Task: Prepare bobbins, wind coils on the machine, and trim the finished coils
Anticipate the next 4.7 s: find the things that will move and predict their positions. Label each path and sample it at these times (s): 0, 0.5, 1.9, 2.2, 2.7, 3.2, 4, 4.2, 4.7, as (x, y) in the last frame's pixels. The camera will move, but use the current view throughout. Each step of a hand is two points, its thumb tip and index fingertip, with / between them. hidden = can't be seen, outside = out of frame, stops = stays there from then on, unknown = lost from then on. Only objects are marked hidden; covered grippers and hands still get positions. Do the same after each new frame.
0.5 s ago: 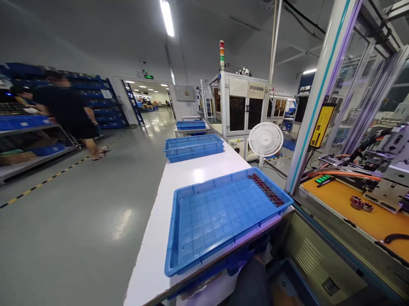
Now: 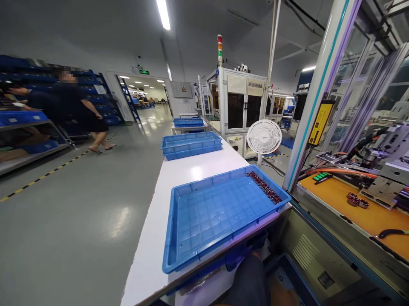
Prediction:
red-wound stator coil: hidden outside outside outside outside outside (348, 305) outside outside
green and black cutting pliers: (395, 233) (395, 233) (395, 233) (395, 233) (395, 233) (408, 235) outside outside outside

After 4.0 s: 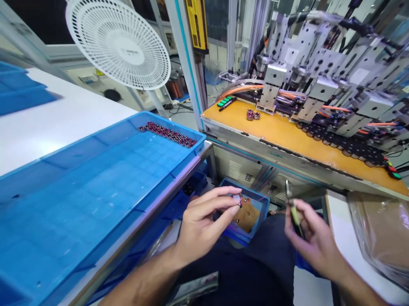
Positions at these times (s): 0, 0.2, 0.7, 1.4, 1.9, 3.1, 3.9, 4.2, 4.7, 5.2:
red-wound stator coil: (236, 201) (242, 201) (244, 206) (243, 207) (246, 213) (244, 214) (127, 167) (134, 138) (139, 130) (141, 130)
green and black cutting pliers: (293, 210) (273, 242) (264, 239) (266, 232) (269, 244) (277, 233) (287, 128) stops
left hand: (236, 208)/(243, 206) (241, 208)/(248, 206) (242, 214)/(250, 211) (241, 217)/(247, 213) (241, 226)/(232, 212) (237, 225)/(233, 204) (133, 166)/(136, 165) (143, 133)/(141, 132) (147, 130)/(142, 128) (175, 116)/(170, 107)
right hand: (288, 226)/(288, 203) (277, 282)/(279, 236) (273, 272)/(273, 228) (264, 250)/(254, 231) (282, 285)/(275, 237) (276, 260)/(266, 225) (285, 133)/(292, 129) unknown

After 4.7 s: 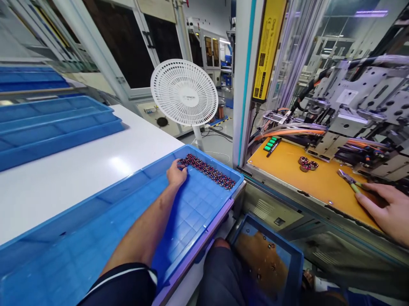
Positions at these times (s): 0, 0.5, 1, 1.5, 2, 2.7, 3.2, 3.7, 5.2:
red-wound stator coil: (181, 165) (185, 168) (189, 172) stops
red-wound stator coil: (304, 167) (304, 167) (303, 168) (320, 237) outside outside outside outside hidden
green and black cutting pliers: (355, 185) (351, 187) (352, 189) (369, 195) (389, 213) stops
left hand: (188, 164)/(184, 161) (223, 161)/(218, 150) (318, 172)/(303, 150) (350, 269)/(309, 211) unknown
right hand: (359, 196)/(362, 188) (353, 195)/(354, 190) (354, 197)/(357, 191) (375, 199)/(374, 189) unknown

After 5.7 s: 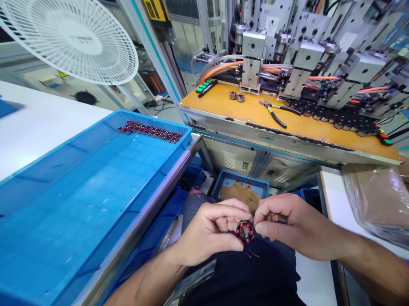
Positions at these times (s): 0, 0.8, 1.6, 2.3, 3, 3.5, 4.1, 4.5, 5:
red-wound stator coil: (245, 231) (239, 239) (243, 229) (247, 214) (252, 217) (256, 224) (250, 219) (242, 209) (243, 221)
left hand: (246, 255)/(252, 222) (237, 270)/(249, 232) (248, 257)/(253, 223) (243, 231)/(247, 216) (251, 227)/(251, 214) (249, 220)/(259, 225) (232, 246)/(231, 207) (244, 227)/(244, 207) (228, 207)/(251, 227)
right hand: (255, 231)/(259, 239) (268, 232)/(262, 223) (257, 227)/(251, 230) (264, 215)/(257, 221) (271, 221)/(263, 224) (273, 224)/(265, 229) (264, 217)/(262, 220) (258, 215)/(255, 217) (257, 223)/(253, 228)

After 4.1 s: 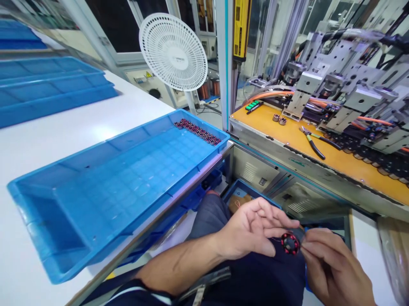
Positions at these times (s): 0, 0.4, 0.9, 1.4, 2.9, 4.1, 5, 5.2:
red-wound stator coil: (290, 243) (283, 230) (284, 243) (281, 232) (290, 227) (281, 234) (262, 204) (267, 206)
green and black cutting pliers: (312, 139) (312, 139) (312, 139) (312, 139) (312, 139) (312, 139) (304, 226) (288, 253)
left hand: (277, 263)/(271, 224) (284, 249)/(281, 229) (272, 224)/(283, 251) (284, 250)/(266, 234) (295, 240)/(304, 222) (274, 245)/(289, 249) (259, 212)/(269, 209) (263, 215)/(272, 211)
right hand: (304, 246)/(300, 249) (302, 242)/(296, 243) (303, 250)/(296, 253) (302, 235)/(296, 241) (293, 243)/(296, 232) (295, 230)/(298, 252) (303, 239)/(298, 213) (288, 283)/(287, 239)

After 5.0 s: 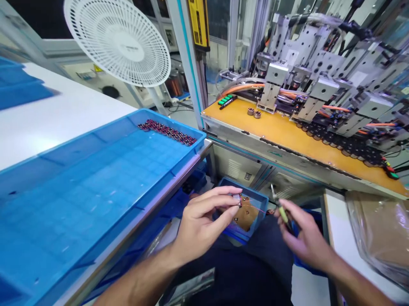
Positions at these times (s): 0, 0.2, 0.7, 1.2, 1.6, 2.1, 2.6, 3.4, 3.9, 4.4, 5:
red-wound stator coil: (236, 201) (242, 201) (242, 206) (244, 208) (243, 210) (244, 215) (244, 215) (187, 214) (135, 141) (142, 129) (142, 127)
green and black cutting pliers: (282, 212) (269, 241) (261, 237) (264, 234) (274, 239) (268, 240) (264, 239) (288, 128) (283, 128) stops
left hand: (235, 209)/(243, 205) (239, 211)/(247, 206) (239, 215)/(248, 210) (241, 217)/(249, 212) (237, 222)/(227, 214) (238, 226)/(232, 216) (236, 225)/(231, 214) (180, 211)/(188, 203) (143, 137)/(141, 136) (150, 129)/(145, 126) (253, 118)/(248, 101)
right hand: (283, 225)/(276, 201) (271, 269)/(266, 229) (265, 268)/(259, 225) (262, 256)/(256, 221) (280, 278)/(278, 232) (274, 282)/(271, 232) (266, 273)/(261, 231) (287, 133)/(289, 128) (282, 132)/(286, 129) stops

